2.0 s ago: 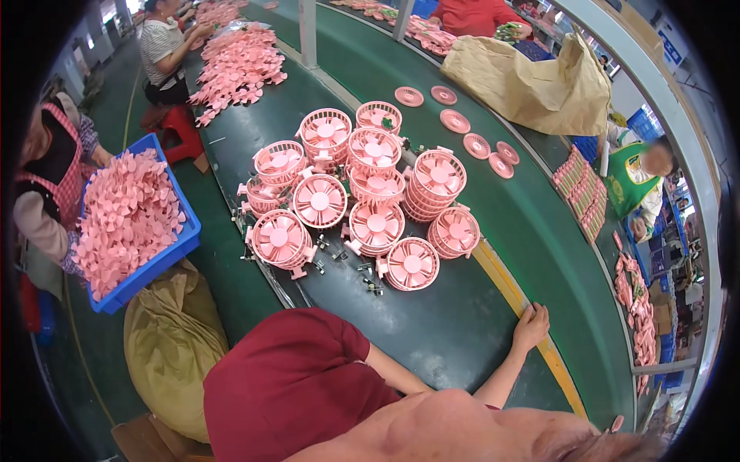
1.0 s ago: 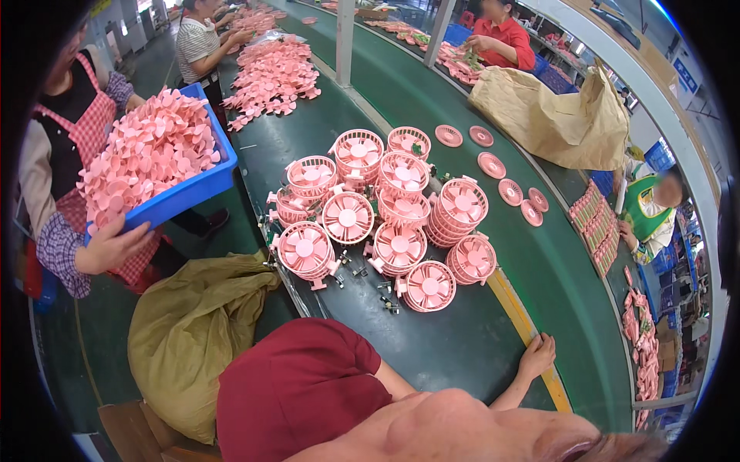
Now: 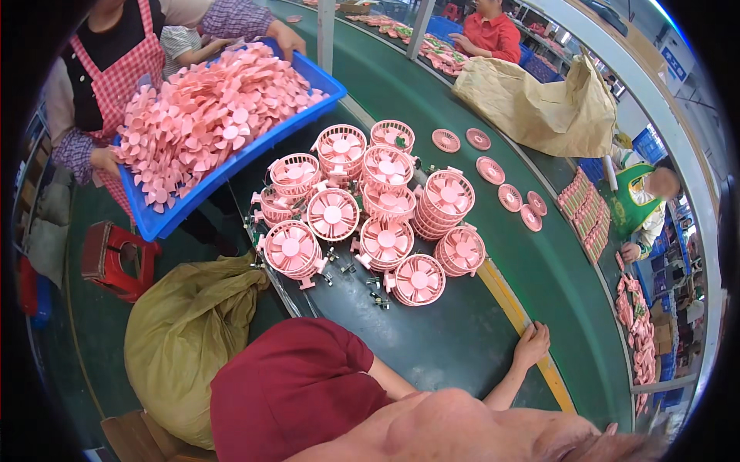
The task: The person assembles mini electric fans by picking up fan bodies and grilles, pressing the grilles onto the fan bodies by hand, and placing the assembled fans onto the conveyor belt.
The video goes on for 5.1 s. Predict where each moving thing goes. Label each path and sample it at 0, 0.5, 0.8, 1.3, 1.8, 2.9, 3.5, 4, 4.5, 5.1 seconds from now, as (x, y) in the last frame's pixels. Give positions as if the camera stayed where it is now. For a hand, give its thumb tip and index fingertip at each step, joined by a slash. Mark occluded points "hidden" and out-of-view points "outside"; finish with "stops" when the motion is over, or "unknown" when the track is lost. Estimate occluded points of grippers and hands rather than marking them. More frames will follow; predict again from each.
pink round fan grille: (445, 140) (445, 140) (445, 140) (445, 140) (445, 140) (445, 140) (445, 140) (445, 140) (445, 140) (517, 235)
pink round fan grille: (478, 139) (478, 139) (478, 139) (478, 139) (478, 139) (478, 139) (521, 182) (515, 254) (506, 328) (506, 328)
pink round fan grille: (490, 170) (490, 170) (490, 170) (490, 170) (490, 170) (490, 170) (526, 226) (525, 301) (509, 368) (509, 368)
pink round fan grille: (510, 198) (510, 198) (510, 198) (510, 198) (510, 198) (489, 278) (477, 286) stops
pink round fan grille: (531, 217) (531, 217) (531, 217) (531, 217) (531, 217) (506, 302) (487, 343) stops
left hand: (432, 449)/(437, 443) (434, 449)/(435, 444) (431, 449)/(433, 445) (430, 446)/(431, 443) (482, 375)/(495, 375) (490, 369)/(495, 369) (483, 380)/(490, 373) (484, 380)/(489, 381) (479, 384)/(486, 384) (470, 387)/(478, 387)
right hand: (530, 326)/(536, 324) (530, 326)/(536, 324) (529, 328)/(535, 325) (525, 327)/(533, 324) (532, 283)/(551, 274) (500, 299)/(501, 286) (509, 206)/(525, 194) (516, 270)/(525, 268) (509, 268)/(516, 268) (491, 253)/(502, 232)

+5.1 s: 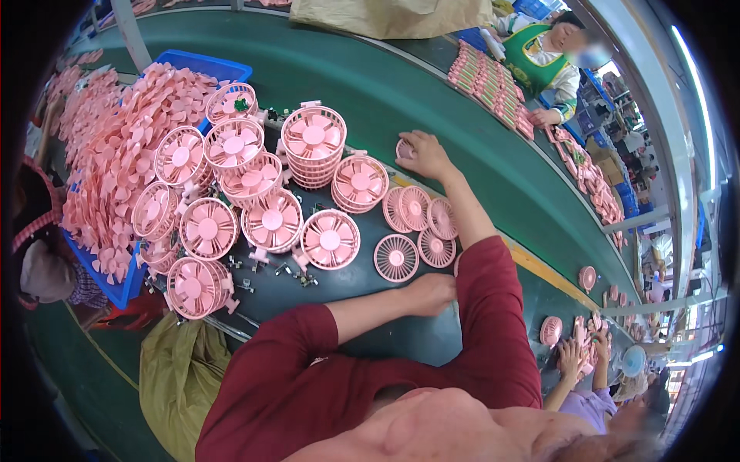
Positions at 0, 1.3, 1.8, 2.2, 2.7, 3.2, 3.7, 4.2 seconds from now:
pink round fan grille: (408, 150) hidden hidden (494, 219) (466, 232) (432, 241) (429, 216) (432, 214)
pink fan body with blades: (360, 181) (447, 211) (459, 217) (443, 211) (429, 215) (427, 224) (425, 207) (427, 207)
left hand: (443, 302)/(451, 298) (451, 243)/(480, 224) (455, 211)/(456, 181) (435, 203)/(424, 184) (428, 193)/(433, 190) (428, 185)/(439, 188) (429, 181)/(426, 178) (423, 188)/(417, 178)
right hand: (396, 161)/(399, 135) (466, 192)/(443, 185) (460, 203)/(451, 181) (492, 196)/(493, 185) (462, 205)/(480, 181) (434, 210)/(447, 183) (430, 215)/(442, 175) (423, 222)/(438, 178)

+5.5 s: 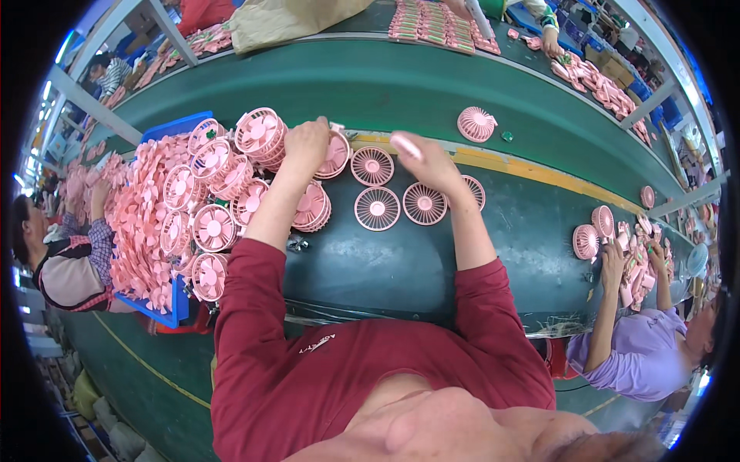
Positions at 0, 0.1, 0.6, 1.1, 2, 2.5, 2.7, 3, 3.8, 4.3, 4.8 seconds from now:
pink round fan grille: (372, 166) (372, 166) hidden hidden (365, 162) (399, 133) (405, 132) (389, 140) (420, 137) (434, 130) (493, 109)
pink round fan grille: (407, 147) (418, 139) (385, 146) (387, 131) (527, 136) stops
pink fan body with blades: (330, 151) (344, 141) (373, 145) (377, 132) (526, 138) stops
pink fan body with blades: hidden hidden (324, 156) (324, 156) (328, 157) (371, 136) (376, 138) (372, 140) (396, 135) (429, 130) (492, 111)
left hand: (321, 133)/(318, 132) (330, 124)/(322, 119) (358, 128)/(375, 126) (362, 143)/(362, 127) (328, 139)/(328, 134) (352, 114)/(354, 115) (354, 117)/(362, 120) (337, 118)/(364, 118) (347, 127)/(355, 119) (376, 146)/(371, 124) (314, 185)/(313, 182)
right hand: (393, 161)/(393, 137) (411, 136)/(408, 127) (383, 146)/(385, 120) (372, 154)/(375, 125) (363, 177)/(361, 152) (378, 136)/(390, 116) (383, 142)/(394, 109) (355, 164)/(373, 118) (365, 156)/(373, 119) (404, 126)/(424, 109) (374, 221)/(359, 178)

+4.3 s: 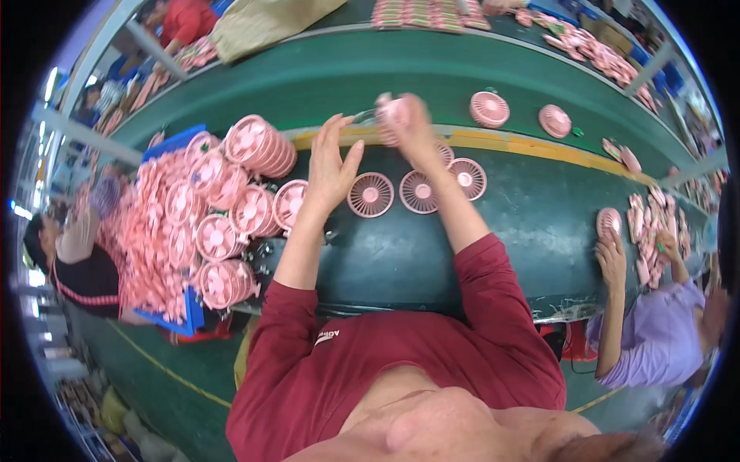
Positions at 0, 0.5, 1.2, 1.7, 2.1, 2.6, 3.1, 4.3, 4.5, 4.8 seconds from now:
pink round fan grille: (439, 156) (439, 156) (439, 156) (439, 156) (439, 156) (439, 156) (417, 159) (377, 139) (356, 163) (345, 176)
pink round fan grille: (395, 120) (577, 105) stops
pink round fan grille: (370, 194) (357, 201) (347, 147) (344, 171) (349, 153) (422, 114) (460, 104) stops
pink fan body with blades: (392, 121) (577, 107) stops
pink fan body with blades: (295, 204) (297, 211) (329, 157) (337, 173) (342, 157) (422, 116) (460, 106) stops
pink fan body with blades: hidden hidden (288, 214) (288, 214) (288, 214) (288, 214) (312, 188) (357, 163) (337, 165) (332, 180)
left hand: (354, 144)/(346, 122) (301, 191)/(300, 188) (315, 160)/(318, 149) (310, 157)/(327, 146) (329, 161)/(327, 143) (323, 184)/(330, 158) (297, 175)/(296, 166) (323, 155)/(339, 140) (305, 157)/(328, 144) (303, 163)/(322, 150)
right hand: (383, 118)/(402, 97) (368, 218)/(347, 177) (337, 163)/(349, 141) (325, 201)/(318, 150) (338, 153)/(330, 140) (397, 122)/(416, 90) (405, 166)/(409, 137) (355, 145)/(374, 137) (325, 190)/(332, 164) (318, 207)/(315, 161)

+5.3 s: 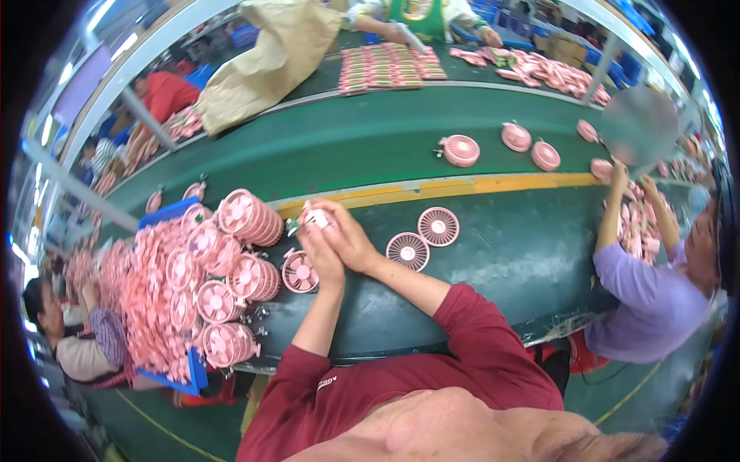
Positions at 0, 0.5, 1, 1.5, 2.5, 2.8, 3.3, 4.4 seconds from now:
pink round fan grille: (320, 219) (396, 170) (434, 159) stops
pink round fan grille: (438, 226) (438, 226) (438, 226) (438, 226) (438, 226) (438, 226) (434, 222) (361, 198)
pink round fan grille: (407, 252) (407, 252) (401, 246) (370, 224) (319, 212) (324, 208) (406, 158) (406, 158)
pink fan body with blades: (313, 222) (393, 173) (437, 162) stops
pink fan body with blades: (301, 271) (301, 271) (337, 257) (330, 253) (308, 213) (315, 208) (405, 161) (405, 161)
left hand: (309, 226)/(306, 210) (322, 256)/(312, 239) (339, 244)/(333, 225) (331, 229)/(323, 228) (306, 213)/(319, 203) (311, 208)/(323, 200) (347, 218)/(339, 205) (354, 218)/(351, 208)
right hand: (322, 228)/(318, 205) (387, 181)/(398, 154) (396, 263)/(386, 231) (374, 212)/(367, 193) (323, 232)/(320, 197) (325, 224)/(324, 194) (426, 240)/(428, 204) (364, 208)/(360, 182)

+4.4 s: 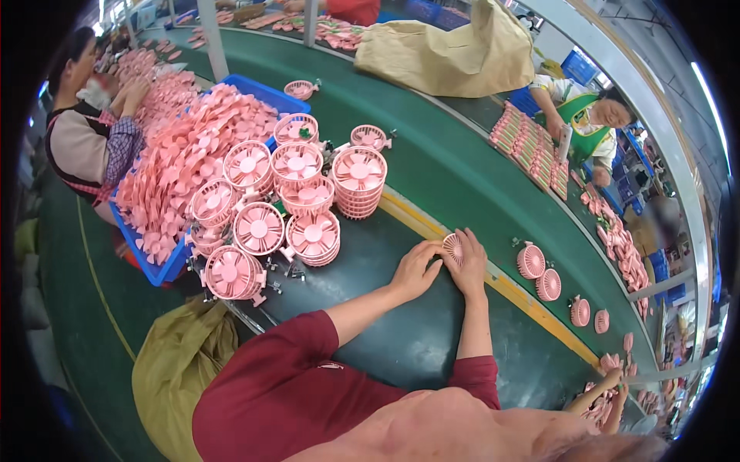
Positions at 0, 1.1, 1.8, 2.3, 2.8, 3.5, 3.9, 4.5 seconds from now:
pink round fan grille: (453, 248) hidden (436, 259) (444, 248) (451, 257) (554, 249) stops
pink fan body with blades: (368, 140) (381, 151) (423, 262) (439, 245) (452, 255) (553, 250) stops
left hand: (437, 260)/(441, 251) (436, 267)/(439, 248) (433, 237)/(452, 242) (431, 238)/(436, 223) (412, 228)/(423, 231) (427, 252)/(433, 247) (434, 262)/(440, 258) (438, 268)/(442, 256)
right hand: (442, 254)/(458, 232) (392, 163)/(394, 141) (420, 278)/(441, 234) (443, 244)/(451, 223) (411, 256)/(431, 228) (490, 252)/(508, 244) (476, 247)/(479, 242) (475, 252)/(479, 247)

